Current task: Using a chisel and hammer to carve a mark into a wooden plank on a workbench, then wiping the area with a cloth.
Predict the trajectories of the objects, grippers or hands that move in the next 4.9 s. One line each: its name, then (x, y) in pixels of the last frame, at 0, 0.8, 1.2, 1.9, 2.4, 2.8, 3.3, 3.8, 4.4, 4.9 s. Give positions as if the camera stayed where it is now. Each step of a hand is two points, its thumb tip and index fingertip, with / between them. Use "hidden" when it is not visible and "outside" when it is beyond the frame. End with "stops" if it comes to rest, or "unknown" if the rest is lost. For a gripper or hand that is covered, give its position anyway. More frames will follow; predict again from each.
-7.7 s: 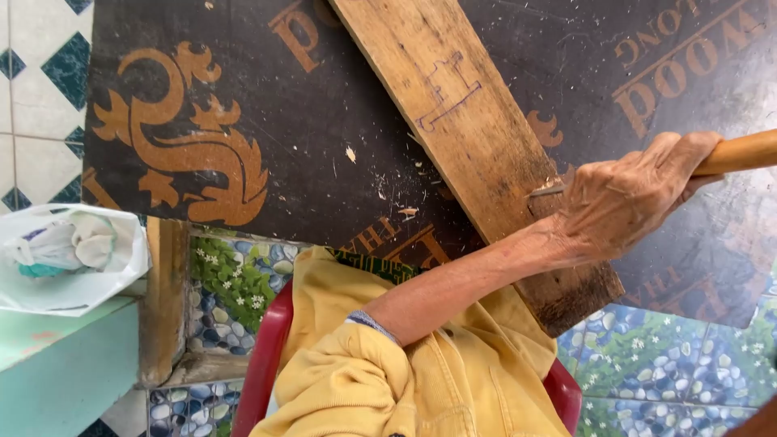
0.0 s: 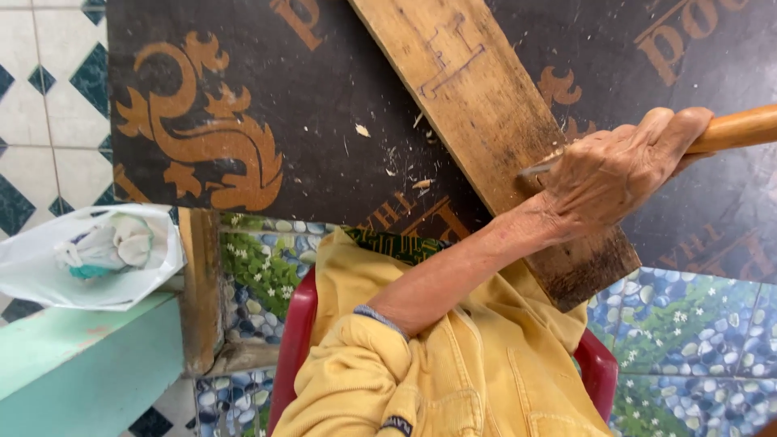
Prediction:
wooden-handled chisel: (668, 141) (657, 144) (653, 145) (447, 159) (416, 194) stops
claw hammer with black grip: hidden hidden (751, 327) (744, 208) outside stops
long wooden plank: (474, 103) (474, 103) (474, 103) (474, 103) outside outside outside outside outside outside
left hand: (701, 140)/(685, 121) (688, 143)/(669, 123) (685, 138)/(674, 122) (461, 167)/(453, 137) (441, 200)/(436, 173) stops

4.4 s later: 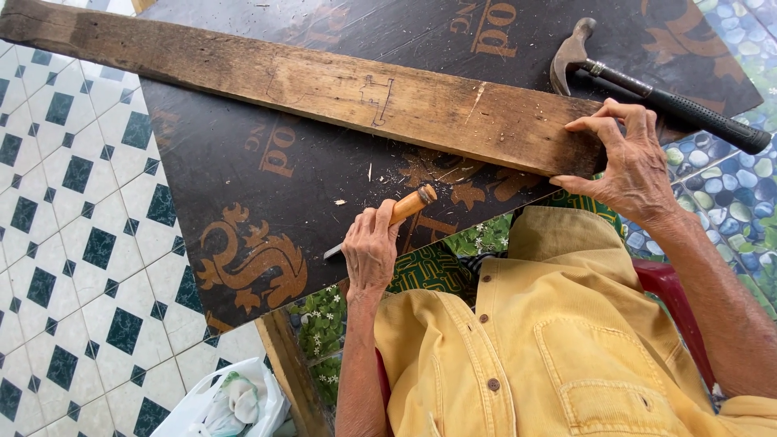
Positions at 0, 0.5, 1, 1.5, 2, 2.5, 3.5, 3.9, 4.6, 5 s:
right hand: (555, 182)/(575, 125) (555, 181)/(574, 125) (555, 180)/(572, 125) (554, 181)/(570, 125) (553, 180)/(571, 127) (556, 182)/(572, 125) (632, 96)/(643, 84) (616, 88)/(643, 83) stops

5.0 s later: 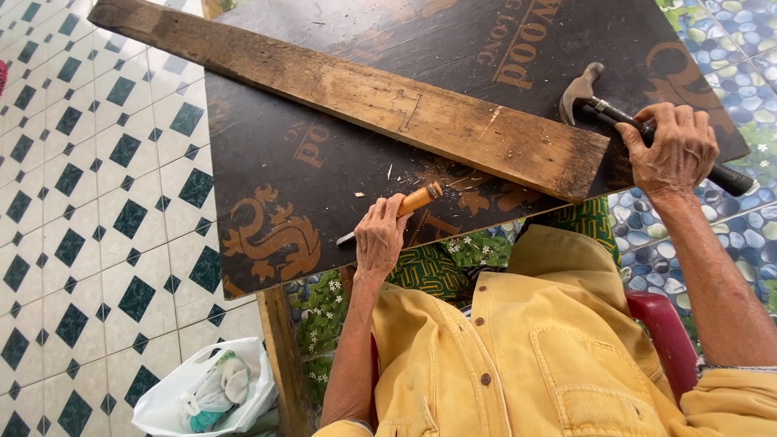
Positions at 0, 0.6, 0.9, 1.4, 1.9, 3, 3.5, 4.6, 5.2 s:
wooden-handled chisel: (390, 215) (389, 216) (388, 216) (389, 216) (388, 216) (388, 212) (389, 210) (565, 94) (598, 125)
claw hammer with black grip: (643, 130) (640, 131) (641, 129) (641, 128) (634, 129) (631, 131) (632, 130) (628, 125) (610, 123)
left hand: (409, 210)/(401, 198) (410, 211)/(400, 201) (408, 211)/(400, 199) (408, 211)/(399, 201) (405, 210)/(399, 201) (406, 205)/(398, 196) (408, 203)/(400, 195) (552, 92)/(570, 71) (598, 113)/(610, 104)
right hand: (621, 123)/(644, 122) (620, 129)/(641, 120) (621, 127)/(640, 121) (621, 125)/(644, 121) (624, 129)/(645, 125) (629, 136)/(643, 131) (631, 138)/(645, 131) (608, 123)/(638, 124) (621, 122)/(628, 117)

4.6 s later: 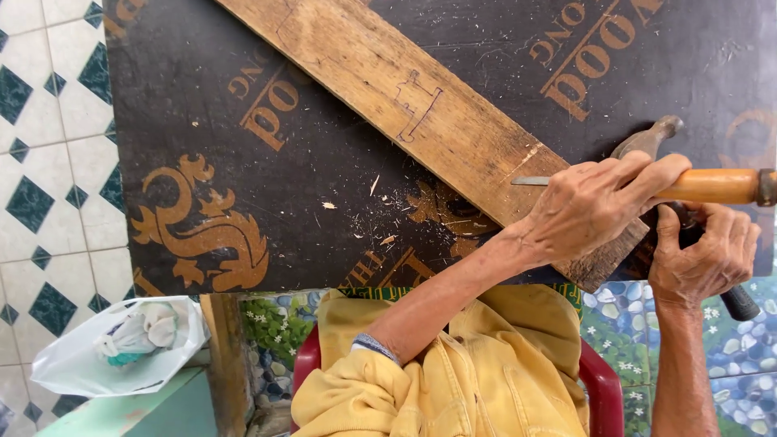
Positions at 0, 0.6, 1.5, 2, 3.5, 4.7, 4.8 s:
wooden-handled chisel: (649, 185) (670, 240) (647, 293) (502, 209) (365, 253) stops
claw hammer with black grip: (687, 221) (669, 209) (682, 219) (688, 217) (718, 255) stops
long wooden plank: (364, 63) (364, 63) (364, 63) (364, 63) (346, 60) (343, 77) (345, 78)
left hand: (630, 165)/(675, 163) (674, 222)/(702, 228) (651, 268)/(661, 289) (523, 218)/(490, 203) (392, 255)/(373, 242) (391, 253)/(373, 234) (391, 253)/(373, 234)
right hand: (663, 201)/(692, 212) (680, 212)/(689, 204) (666, 199)/(687, 209) (672, 200)/(692, 211) (572, 305)/(609, 230) (555, 295)/(597, 232) (556, 292)/(598, 235)

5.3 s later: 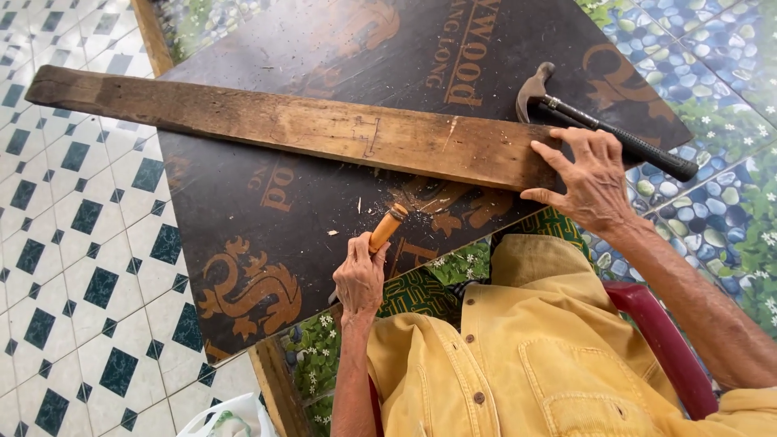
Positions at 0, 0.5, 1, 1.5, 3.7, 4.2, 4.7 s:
wooden-handled chisel: (369, 252) (369, 254) (371, 253) (376, 250) (368, 231) (361, 240) (365, 232)
white cloth with teal patches: (231, 430) (231, 430) (231, 430) (231, 430) outside (305, 250) (401, 140)
left hand: (387, 244)/(371, 239) (389, 244)/(372, 240) (389, 243)/(373, 239) (399, 248)/(386, 237) outside (299, 348)/(295, 317) (394, 230)/(386, 209)
right hand: (523, 195)/(536, 145) (455, 197)/(462, 152) (433, 231)/(420, 204) (422, 234)/(408, 214) (384, 241)/(380, 221) (381, 273)/(372, 199) (396, 156)/(385, 125)

